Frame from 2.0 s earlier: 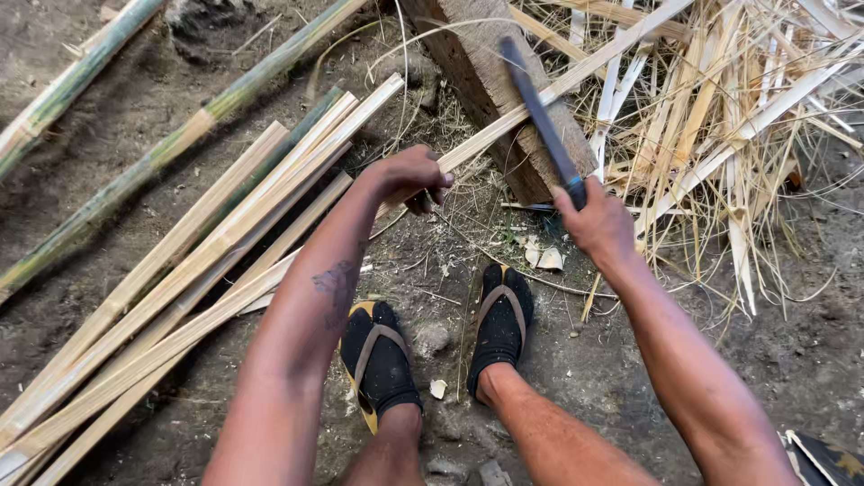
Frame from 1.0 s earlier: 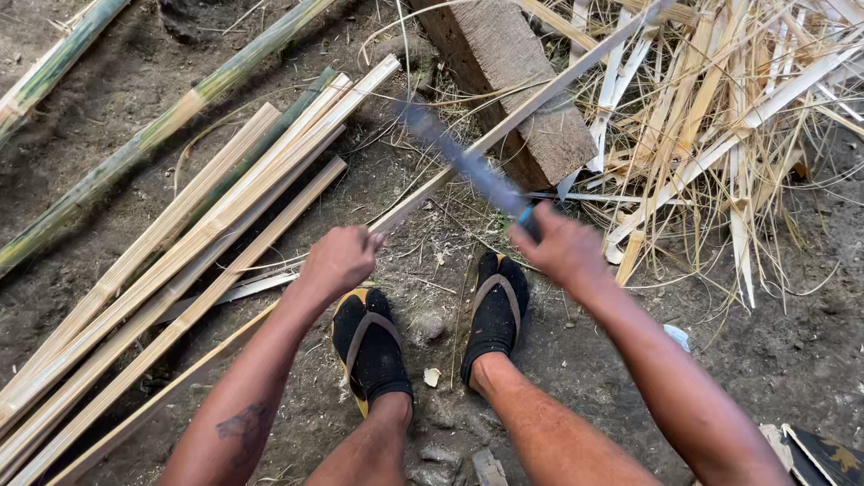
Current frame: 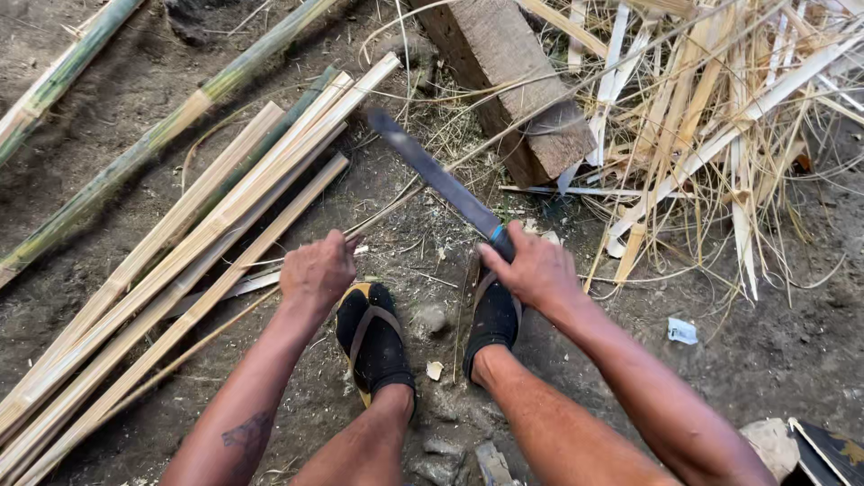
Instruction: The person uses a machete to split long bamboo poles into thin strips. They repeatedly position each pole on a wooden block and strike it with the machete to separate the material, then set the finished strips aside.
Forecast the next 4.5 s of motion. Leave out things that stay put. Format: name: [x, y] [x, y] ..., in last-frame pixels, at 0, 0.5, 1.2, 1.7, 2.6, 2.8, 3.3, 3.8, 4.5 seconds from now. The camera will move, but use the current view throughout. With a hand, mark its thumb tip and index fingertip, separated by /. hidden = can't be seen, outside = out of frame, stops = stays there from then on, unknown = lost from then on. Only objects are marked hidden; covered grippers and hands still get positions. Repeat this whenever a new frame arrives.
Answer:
machete with dark blade and blue-banded handle: [448, 188] [508, 147] [427, 233] [543, 136] [476, 181] [555, 129] [589, 116] [453, 213] [450, 201]
long pale bamboo strip: [365, 227] [364, 238] [367, 219] [366, 228] [356, 230] [354, 232] [348, 243] [385, 228] [351, 235]
left hand: [354, 240]/[339, 261] [344, 255]/[321, 271] [329, 255]/[308, 263] [360, 249]/[338, 249] [337, 244]/[329, 255] [313, 259]/[303, 271] [307, 271]/[303, 271] [396, 233]/[383, 240] [337, 251]/[323, 264]
right hand: [470, 263]/[501, 256] [529, 216]/[560, 217] [485, 286]/[510, 271] [547, 210]/[575, 217] [517, 240]/[543, 231] [565, 196]/[584, 198] [603, 176]/[622, 185] [500, 265]/[524, 260] [497, 256]/[523, 243]

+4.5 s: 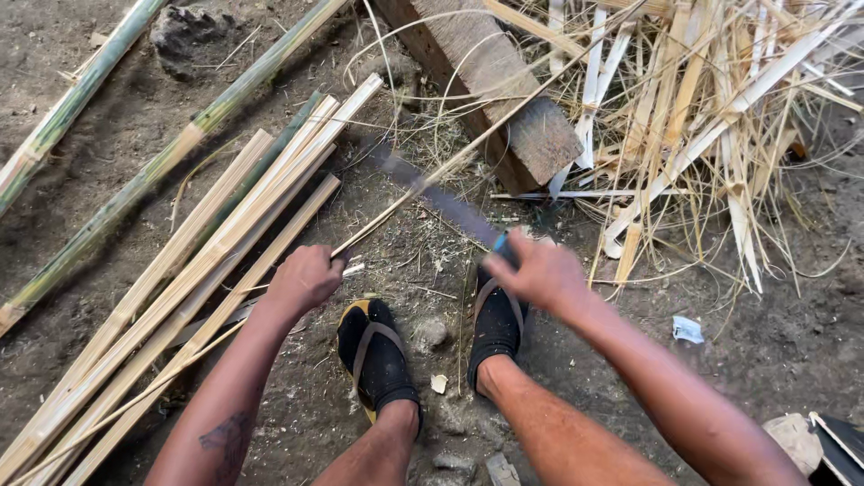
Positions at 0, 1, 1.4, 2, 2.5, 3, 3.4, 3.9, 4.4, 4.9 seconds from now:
machete with dark blade and blue-banded handle: [445, 204] [470, 195] [434, 238] [457, 209] [530, 153] [613, 108] [428, 249] [474, 187] [507, 149] [475, 202]
long pale bamboo strip: [351, 243] [369, 241] [364, 247] [386, 237] [369, 239] [367, 251] [380, 243] [364, 243] [387, 224] [347, 248]
left hand: [337, 260]/[325, 274] [377, 235]/[368, 244] [343, 258]/[341, 260] [406, 227]/[396, 236] [355, 267]/[337, 275] [306, 299]/[297, 309] [387, 250]/[378, 256] [350, 265]/[343, 284] [414, 223]/[401, 221] [336, 274]/[329, 273]
right hand: [495, 256]/[521, 240] [517, 243]/[547, 230] [498, 276]/[516, 245] [497, 260]/[522, 245] [551, 222]/[577, 218] [625, 175]/[642, 184] [478, 287]/[510, 274] [512, 245]/[538, 241] [533, 220]/[558, 217] [542, 241]/[566, 229]

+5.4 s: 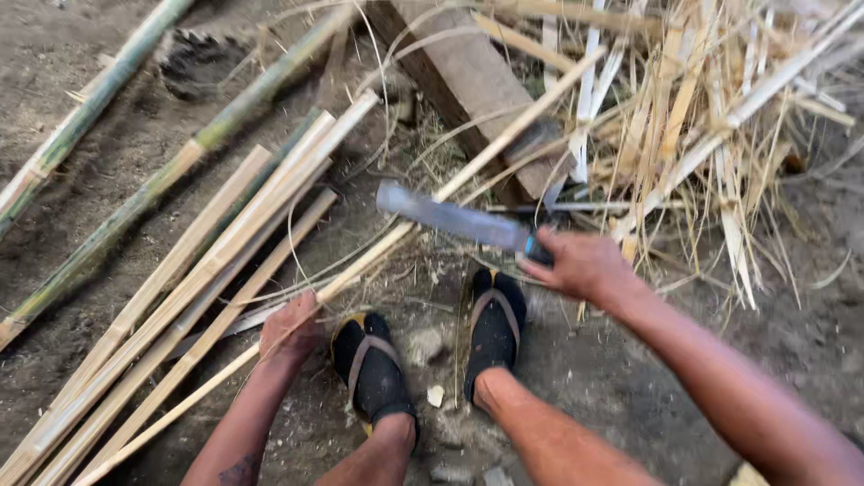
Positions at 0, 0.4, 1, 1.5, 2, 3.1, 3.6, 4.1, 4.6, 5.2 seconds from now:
machete with dark blade and blue-banded handle: [467, 224] [555, 136] [582, 160] [525, 201] [423, 240] [481, 170] [484, 202] [522, 188] [460, 204] [432, 247]
long pale bamboo strip: [340, 281] [355, 273] [322, 233] [360, 248] [363, 254] [351, 254] [354, 263] [357, 259] [366, 254] [372, 266]
left hand: [316, 312]/[310, 306] [313, 315]/[308, 316] [338, 234]/[333, 241] [389, 236]/[380, 247] [382, 246]/[379, 247] [340, 270]/[339, 281] [326, 290]/[320, 299] [309, 304]/[300, 314] [379, 256]/[375, 256] [389, 245]/[380, 249]
right hand: [529, 250]/[554, 239] [579, 194]/[602, 194] [577, 239]/[561, 248] [549, 269]/[570, 255] [465, 292]/[492, 273] [517, 232]/[545, 229] [524, 242]/[551, 233] [570, 231]/[596, 224] [499, 263]/[529, 253] [491, 272]/[517, 258]

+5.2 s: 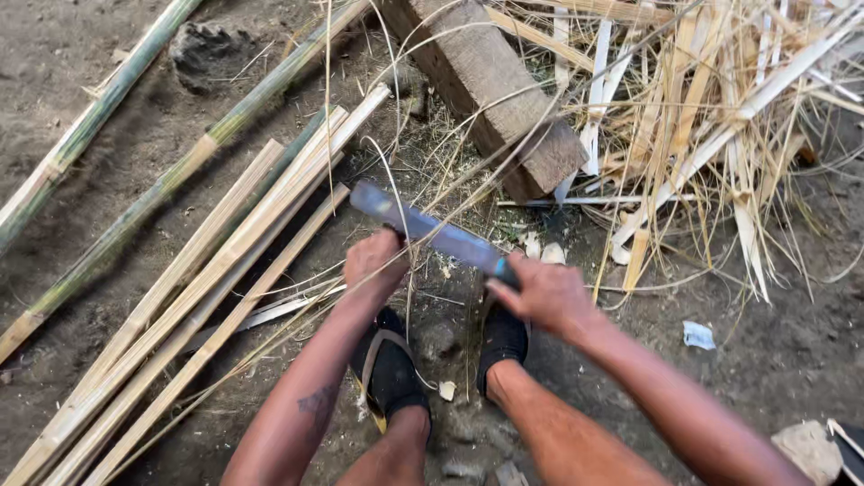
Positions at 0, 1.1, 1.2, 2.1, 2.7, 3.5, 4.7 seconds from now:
machete with dark blade and blue-banded handle: [439, 236] [529, 149] [464, 208] [439, 232] [565, 229] [589, 165] [622, 187]
long pale bamboo strip: [378, 257] [396, 228] [385, 229] [365, 229] [362, 212] stops
bunch of thin curly bamboo shavings: hidden hidden hidden hidden [354, 59] [434, 39] [652, 43]
left hand: [395, 234]/[386, 239] [441, 199]/[424, 207] [419, 207]/[404, 222] [345, 256]/[339, 270] [363, 167]/[329, 131] [443, 74]/[434, 60] [657, 84]/[658, 15]
right hand: [498, 261]/[525, 248] [543, 216]/[566, 219] [524, 247]/[547, 246] [502, 266]/[525, 249] [552, 241]/[555, 254] [564, 232]/[567, 238] [583, 236]/[583, 241]

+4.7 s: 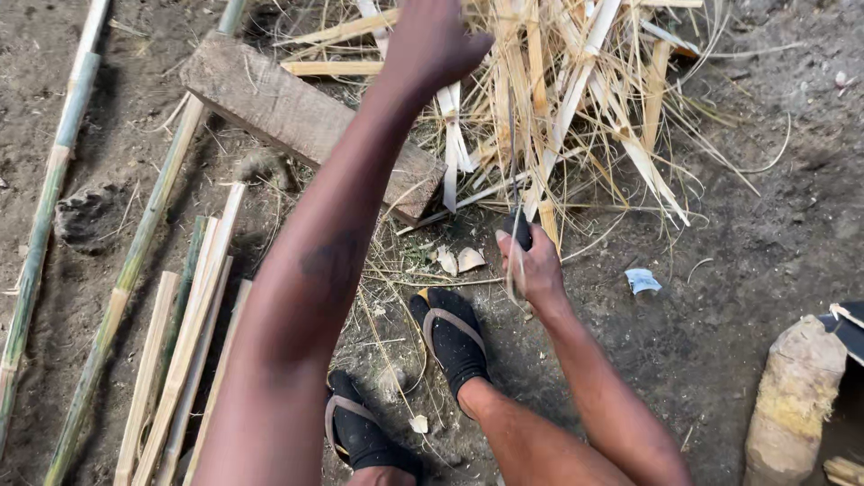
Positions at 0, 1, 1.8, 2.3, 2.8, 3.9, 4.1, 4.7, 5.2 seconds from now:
machete with dark blade and blue-banded handle: [517, 169] [503, 249] [515, 219] [517, 197] [454, 217] [488, 200] [516, 189] [491, 188] [551, 94]
pile of bamboo shavings and offcuts: [560, 81] [560, 81] [560, 81] [560, 81] [560, 81] [560, 81] [560, 81] [560, 81] [550, 42]
small bunch of bamboo slivers: hidden hidden hidden hidden [383, 210] [369, 225] [391, 102] hidden hidden
left hand: [487, 63]/outside [375, 200]/[361, 213] [476, 181]/[457, 186] [414, 153]/[402, 147] [385, 205]/[382, 217] [367, 243]/[373, 233] [394, 115]/[395, 113] [404, 169]/[414, 157] [247, 224]/[253, 199]
right hand: [498, 234]/[508, 235] [491, 300]/[498, 292] [502, 283]/[512, 272] [498, 278]/[508, 270] [479, 265]/[469, 271] [490, 261]/[485, 266] [508, 253]/[500, 255] [496, 241]/[497, 246] [548, 136]/[552, 146]

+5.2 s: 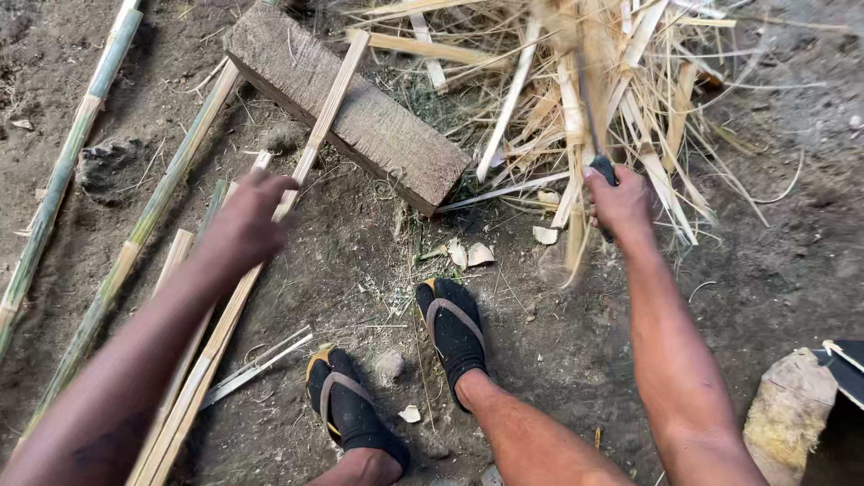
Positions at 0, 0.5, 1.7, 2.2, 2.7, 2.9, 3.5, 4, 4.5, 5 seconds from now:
machete with dark blade and blue-banded handle: [593, 135] [431, 219] [512, 360] [512, 360] [512, 360] [512, 360] [372, 231] [442, 178] [327, 165] [379, 158]
long pale bamboo strip: [257, 257] [169, 398] [182, 321] outside outside [215, 204] [290, 283] [254, 262] [301, 264] [335, 275]
pile of bamboo shavings and offcuts: [601, 88] [610, 128] stops
left hand: [294, 209]/[303, 187] [162, 407]/[154, 397] [210, 335]/[178, 352] [151, 310]/[52, 212] outside/[15, 350] [151, 409]/[135, 397] [269, 378]/[252, 381] [214, 324]/[189, 338] [329, 211]/[312, 219] [256, 363]/[247, 367]
right hand: [584, 173]/[586, 183] [437, 272]/[441, 239] [448, 165]/[450, 159] unknown

